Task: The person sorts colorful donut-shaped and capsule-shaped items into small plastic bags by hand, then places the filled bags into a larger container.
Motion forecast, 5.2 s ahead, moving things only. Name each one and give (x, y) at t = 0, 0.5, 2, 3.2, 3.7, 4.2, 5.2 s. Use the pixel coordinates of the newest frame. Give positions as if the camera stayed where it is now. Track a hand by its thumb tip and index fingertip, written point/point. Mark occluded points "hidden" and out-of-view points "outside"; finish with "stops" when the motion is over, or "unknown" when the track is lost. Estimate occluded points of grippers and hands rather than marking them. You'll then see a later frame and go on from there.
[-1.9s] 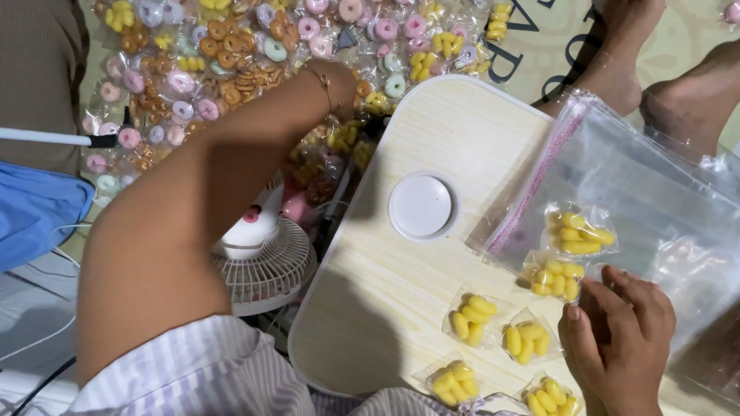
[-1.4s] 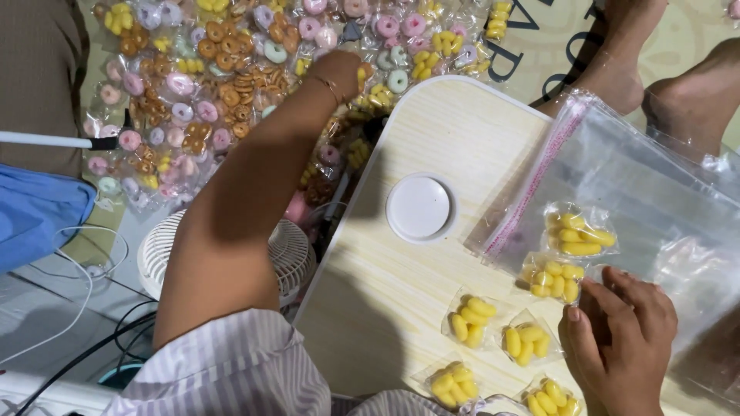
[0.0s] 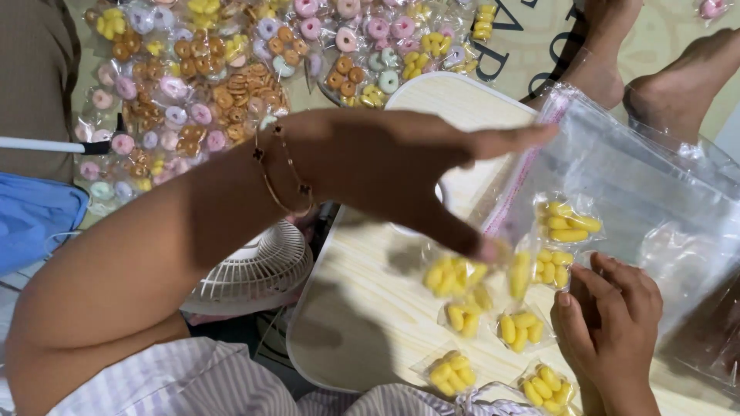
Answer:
packet of yellow capsules: (552, 268) (552, 268) (552, 268) (552, 268) (552, 268) (552, 268) (504, 224)
packet of yellow capsules: (466, 313) (466, 313) (466, 313) (466, 313) (466, 313) (477, 329) hidden
packet of yellow capsules: (546, 388) (546, 388) (546, 388) (546, 388) (546, 388) (546, 388) (453, 345)
packet of yellow capsules: (451, 275) (440, 313) (440, 313) (440, 313) (440, 313) (443, 316) hidden
packet of yellow capsules: (519, 274) (521, 312) (521, 312) (521, 312) (521, 312) (521, 312) hidden
packet of yellow capsules: hidden hidden outside outside outside outside (479, 295)
wrapped mint green donut: hidden hidden hidden (499, 263) (346, 86) hidden hidden
left hand: (488, 247)/(547, 115) (285, 122)/(292, 107) (279, 165)/(280, 158) (516, 294)/(542, 251) (396, 147)/(333, 48) (492, 389)/(489, 340) (432, 339)/(420, 274)
right hand: (565, 294)/(580, 269) (562, 296)/(577, 270) (560, 300)/(573, 270) (578, 292)/(582, 263) (662, 292)/(666, 280) outside/(616, 385) (493, 295)/(535, 248)

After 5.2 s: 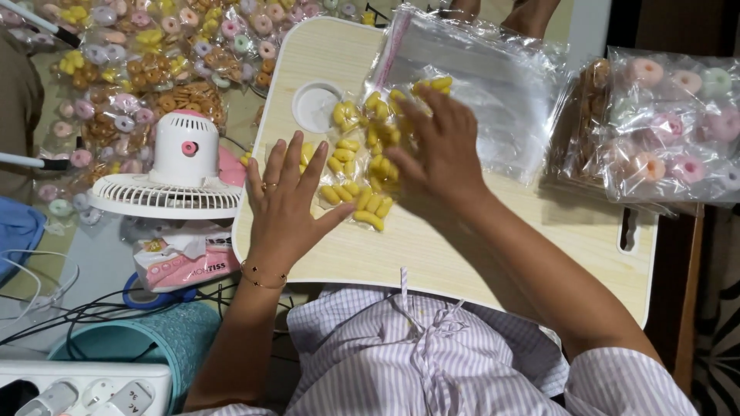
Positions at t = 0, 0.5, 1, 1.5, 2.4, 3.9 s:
clear plastic bag: hidden hidden hidden (442, 93) (470, 56) (508, 91)
packet of yellow capsules: (371, 208) (368, 208) (350, 212) stops
packet of yellow capsules: (385, 169) (392, 183) stops
left hand: (355, 211)/(326, 144) (387, 234)/(374, 174) (371, 224)/(359, 168) (369, 224)/(356, 168) (371, 224)/(358, 170) (452, 67)/(454, 79)
right hand: (385, 149)/(400, 100) (379, 117)/(387, 81) (397, 102)/(402, 76) (502, 25)/(489, 34) outside/(506, 18) (676, 54)/(672, 47)

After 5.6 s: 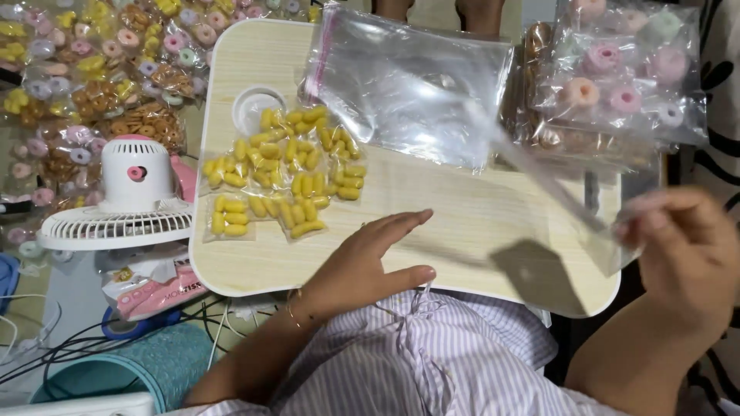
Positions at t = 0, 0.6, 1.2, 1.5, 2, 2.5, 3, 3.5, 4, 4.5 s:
clear plastic bag: (538, 179) (491, 218) (490, 212) (476, 212) (490, 215) (428, 211) (428, 206) (435, 207) (445, 202) (469, 206)
left hand: (432, 273)/(434, 211) (413, 235)/(427, 233) (418, 232)/(407, 225) (393, 220)/(415, 211) (445, 276)/(457, 241) (409, 276)/(399, 270) (427, 271)/(420, 282) (445, 255)/(452, 247) (432, 242)/(446, 217) (447, 253)/(478, 222)
right hand: (661, 211)/(650, 203) (565, 192)/(555, 183) (507, 243)/(533, 240) (499, 235)/(513, 231) (437, 262)/(455, 245) (476, 279)/(464, 267) (487, 225)/(490, 222) (481, 227)/(480, 219) (495, 223)/(494, 212) (443, 248)/(441, 216)

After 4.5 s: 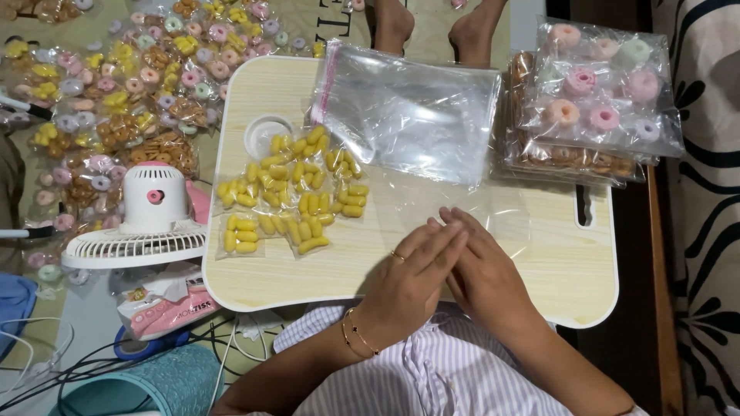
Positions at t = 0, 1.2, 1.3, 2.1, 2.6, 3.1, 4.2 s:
clear plastic bag: (457, 220) (459, 230) (452, 236) (442, 242) (447, 237) (443, 230) (436, 228)
left hand: (439, 265)/(465, 234) (450, 294)/(458, 280) (397, 239)/(388, 212) (349, 182)/(359, 182) (389, 220)/(365, 178) (447, 290)/(450, 283) (426, 272)/(440, 266)
right hand: (435, 261)/(431, 230) (431, 254)/(436, 203) (430, 267)/(432, 220) (438, 288)/(434, 235) (431, 265)/(455, 188) (423, 250)/(427, 187) (571, 238)/(566, 221)

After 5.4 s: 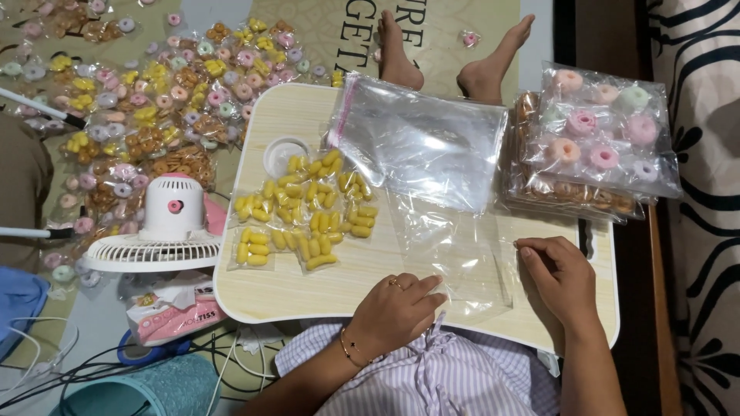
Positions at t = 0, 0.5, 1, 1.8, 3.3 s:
packet of yellow capsules: (361, 221) (361, 221) (361, 221) (361, 221) (487, 319)
left hand: (430, 308)/(441, 299) (430, 306)/(441, 295) (431, 299)/(438, 293) (428, 300)/(435, 292) (442, 305)/(456, 288)
right hand: (526, 251)/(518, 244) (528, 256)/(518, 249) (525, 256)/(518, 249) (524, 251)/(517, 245) (509, 329)/(516, 311)

